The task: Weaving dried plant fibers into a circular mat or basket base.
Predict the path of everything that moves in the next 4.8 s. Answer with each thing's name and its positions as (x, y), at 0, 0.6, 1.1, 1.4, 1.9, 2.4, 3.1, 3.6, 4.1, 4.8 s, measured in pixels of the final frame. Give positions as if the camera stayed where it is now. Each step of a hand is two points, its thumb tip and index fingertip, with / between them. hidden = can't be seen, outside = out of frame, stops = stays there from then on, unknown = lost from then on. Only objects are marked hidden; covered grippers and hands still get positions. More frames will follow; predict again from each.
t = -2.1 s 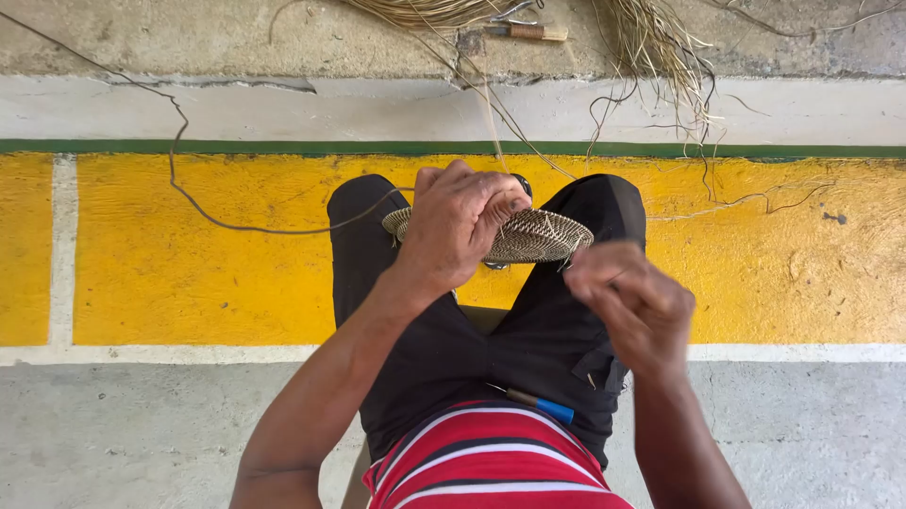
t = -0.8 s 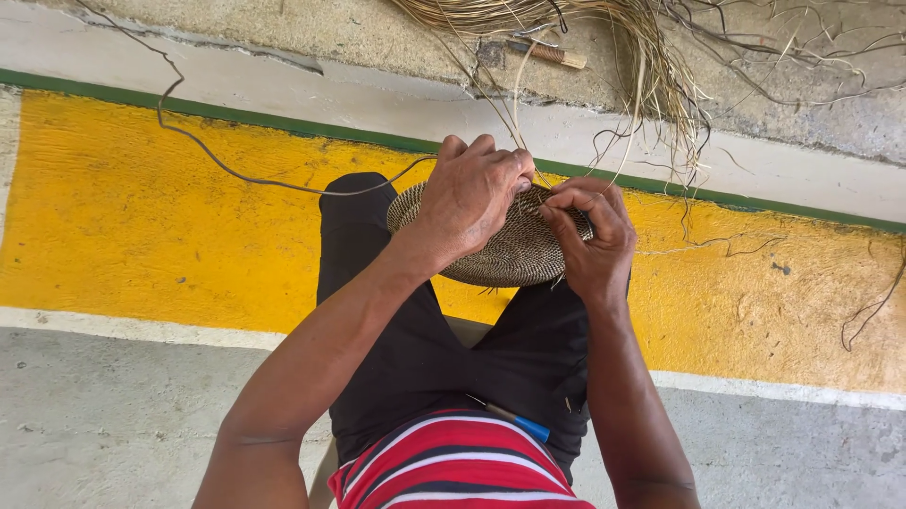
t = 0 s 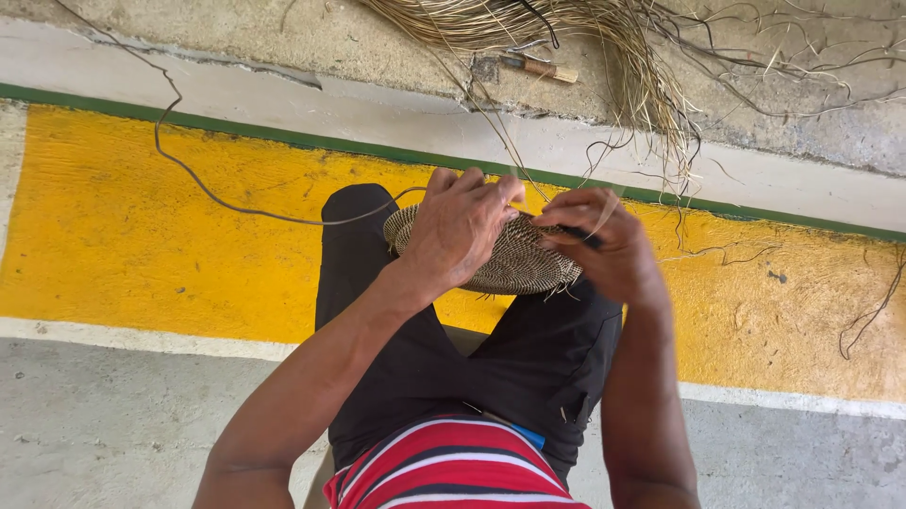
round woven fiber mat: (484, 250) (481, 248) (486, 246) (484, 245) (508, 252) (523, 258) (507, 261) (501, 270) (494, 263) (490, 261)
pale weaving fiber strand: (606, 209) (645, 228) (607, 298) (549, 305) (530, 236) (616, 200) (572, 270) (543, 316) (624, 340) (527, 145)
left hand: (515, 217)/(513, 197) (510, 225)/(517, 210) (508, 236)/(536, 221) (507, 229)/(534, 217) (526, 221)/(546, 213) (542, 220)/(556, 217) (530, 214)/(537, 211) (544, 230)/(538, 218) (536, 203)/(523, 219) (536, 205)/(523, 218)
right hand: (544, 233)/(548, 214) (564, 188)/(560, 180) (521, 207)/(510, 206) (545, 147)/(523, 136) (563, 41)/(547, 53) (561, 147)/(542, 159) unknown

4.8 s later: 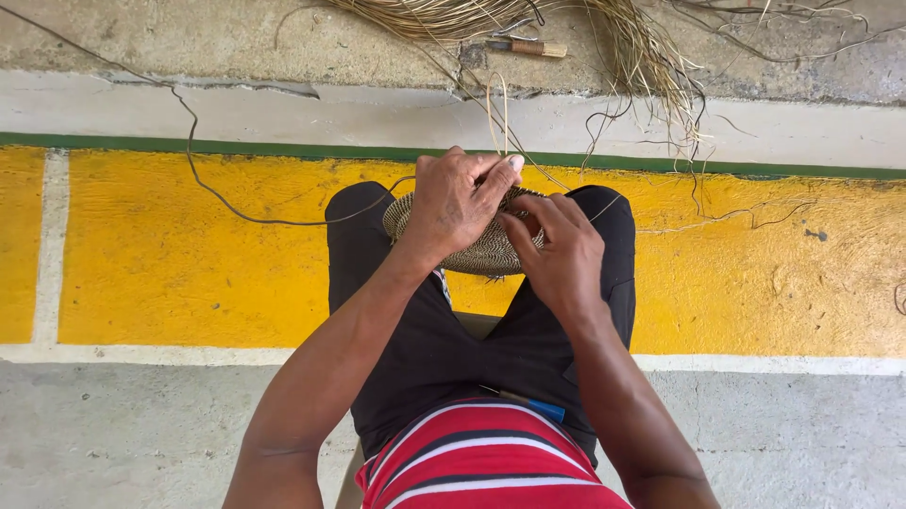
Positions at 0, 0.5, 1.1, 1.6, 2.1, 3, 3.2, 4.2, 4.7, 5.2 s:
round woven fiber mat: (486, 230) (476, 233) (472, 232) (470, 230) (474, 235) (485, 233) (483, 256) (493, 247) stops
pale weaving fiber strand: (504, 113) (639, 250) (611, 126) (522, 201) (648, 292) (620, 205) (626, 199) (586, 261) (551, 216) (592, 153)
left hand: (521, 169)/(513, 186) (512, 158)/(508, 172) (488, 191)/(483, 187) (487, 192)/(498, 167) (486, 220)/(513, 191) (510, 196)/(534, 170) (512, 201)/(537, 178) (523, 216)/(546, 205) (514, 212)/(534, 203) (516, 208)/(537, 203)
right hand: (505, 222)/(516, 204) (643, 274)/(618, 267) (521, 208)/(530, 205) (513, 212)/(517, 205) (511, 197)/(499, 190) (576, 229)/(568, 219) (581, 233)/(572, 224) (563, 190)/(543, 210) (559, 46)/(546, 58) (550, 65)/(544, 87)

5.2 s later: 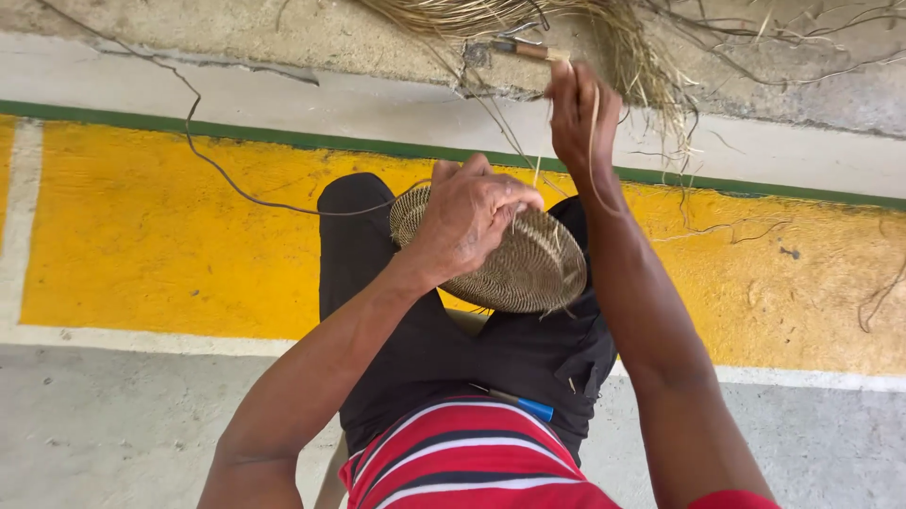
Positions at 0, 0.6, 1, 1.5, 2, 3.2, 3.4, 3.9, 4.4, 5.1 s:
pale weaving fiber strand: (592, 163) (567, 154) (724, 133) (727, 119) (708, 139) (536, 292) (543, 264) hidden hidden (658, 97)
left hand: (517, 211)/(538, 209) (506, 202)/(525, 197) (502, 199)/(523, 189) (506, 200)/(524, 190) (504, 199)/(528, 183) (509, 220)/(528, 211) (507, 224)/(529, 215) (503, 223)/(519, 214) (499, 205)/(517, 201) (500, 198)/(523, 184)
right hand: (558, 70)/(550, 92) (667, 31)/(672, 26) (587, 211)/(601, 200) (582, 204)/(597, 195) (540, 211)/(556, 204) (536, 202)/(519, 191) (551, 159)/(534, 169) unknown

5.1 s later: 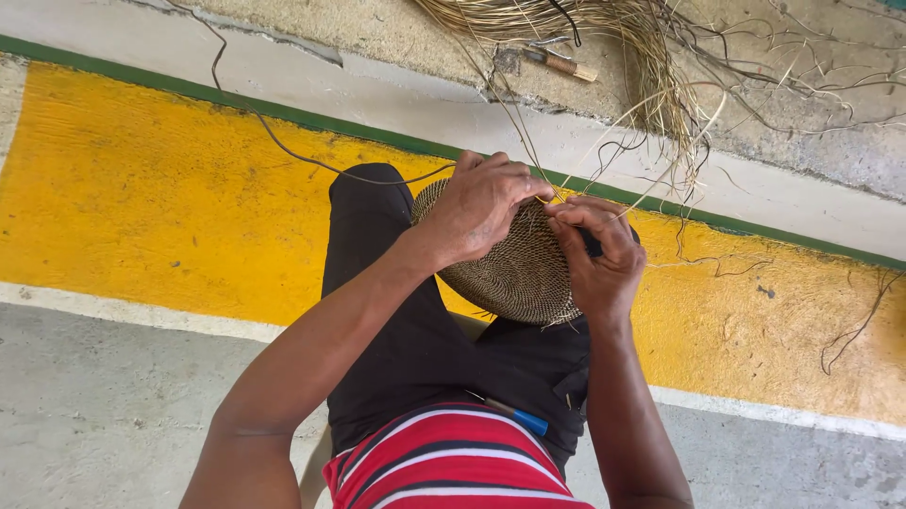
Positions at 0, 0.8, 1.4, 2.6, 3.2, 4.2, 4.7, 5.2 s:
round woven fiber mat: (503, 252) (501, 241) (513, 278) (522, 282) (527, 253) (521, 252) (521, 256) (516, 259)
pale weaving fiber strand: (701, 127) (696, 298) (706, 293) (675, 387) (640, 255) (632, 253) (589, 312) (720, 273)
left hand: (523, 203)/(548, 193) (541, 241)/(562, 208) (518, 293)/(530, 273) (518, 307)/(542, 296) (548, 244)/(553, 230) (564, 225)/(564, 214) (538, 229)/(581, 224) (543, 227)/(578, 222)
right hand: (553, 218)/(562, 214) (558, 249)/(555, 235) (554, 308)/(555, 290) (568, 287)/(553, 276) (612, 180)/(599, 170) (614, 206)/(609, 206) (577, 154)/(559, 166) (595, 186)/(584, 192)

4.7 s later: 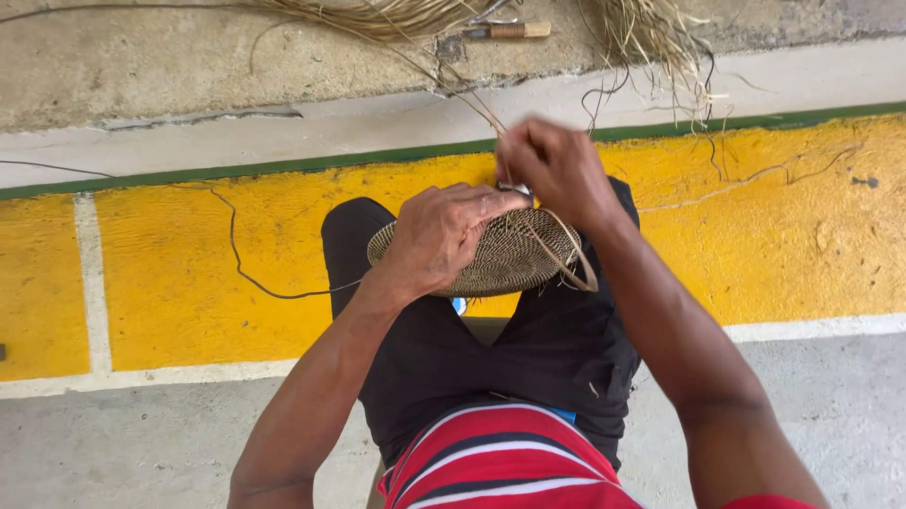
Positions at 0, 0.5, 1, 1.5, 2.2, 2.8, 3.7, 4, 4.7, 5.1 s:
round woven fiber mat: (476, 252) (479, 254) (477, 240) (484, 243) (476, 252) (482, 259) (487, 256) (490, 264) (472, 221) (473, 223)
pale weaving fiber strand: (583, 280) (704, 201) (535, 132) (537, 82) (687, 167) (631, 357) (530, 134) (533, 159) (546, 261) (524, 248)
left hand: (486, 219)/(526, 200) (494, 214)/(527, 197) (498, 204)/(516, 186) (504, 197)/(520, 183) (493, 210)/(524, 188) (503, 236)/(535, 222) (511, 230)/(537, 217) (522, 257)/(539, 238) (571, 247)/(557, 173) (582, 337)/(591, 310)
right hand: (515, 123)/(505, 140) (533, 153)/(529, 161) outside (581, 193)/(615, 165) (535, 220)/(538, 209) (523, 212)/(510, 212) outside unknown

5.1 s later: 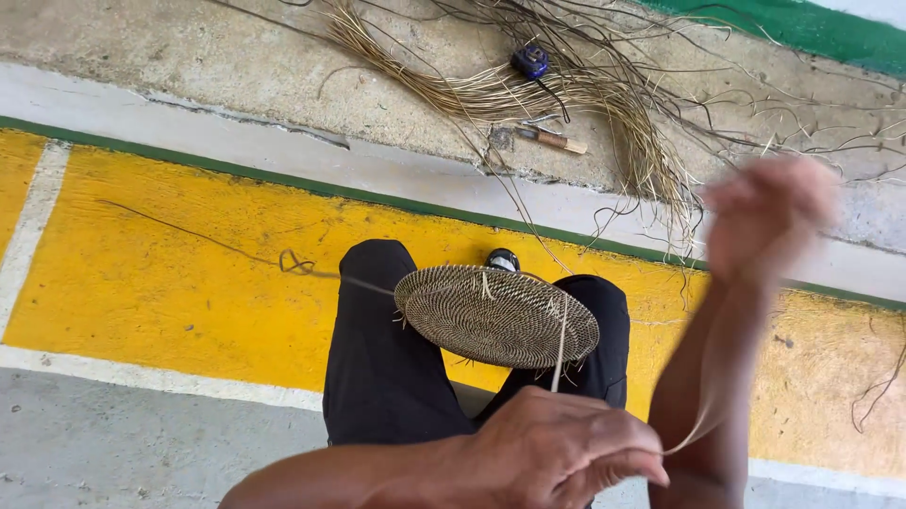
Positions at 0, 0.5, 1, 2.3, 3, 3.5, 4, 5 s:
pale weaving fiber strand: (558, 368) (596, 395) (590, 301) (533, 381) (526, 407) (491, 506) (493, 501) (492, 508)
small wooden-handled knife: (553, 139) (553, 139) hidden (623, 460) (563, 451) (555, 461) (569, 462) (571, 484)
left hand: (651, 496)/(653, 466) (548, 420)/(544, 425) (552, 381)/(550, 401) (544, 436)/(537, 462) (537, 458)/(519, 484) (532, 468)/(519, 493) (531, 475)/(514, 500) (528, 480)/(511, 507)
right hand: (784, 199)/(763, 175) (545, 147)/(542, 132) (595, 135)/(598, 135) (618, 417)/(586, 392) (572, 442)/(556, 425) (563, 453)/(559, 425) (574, 453)/(571, 427) (576, 471)/(571, 451)

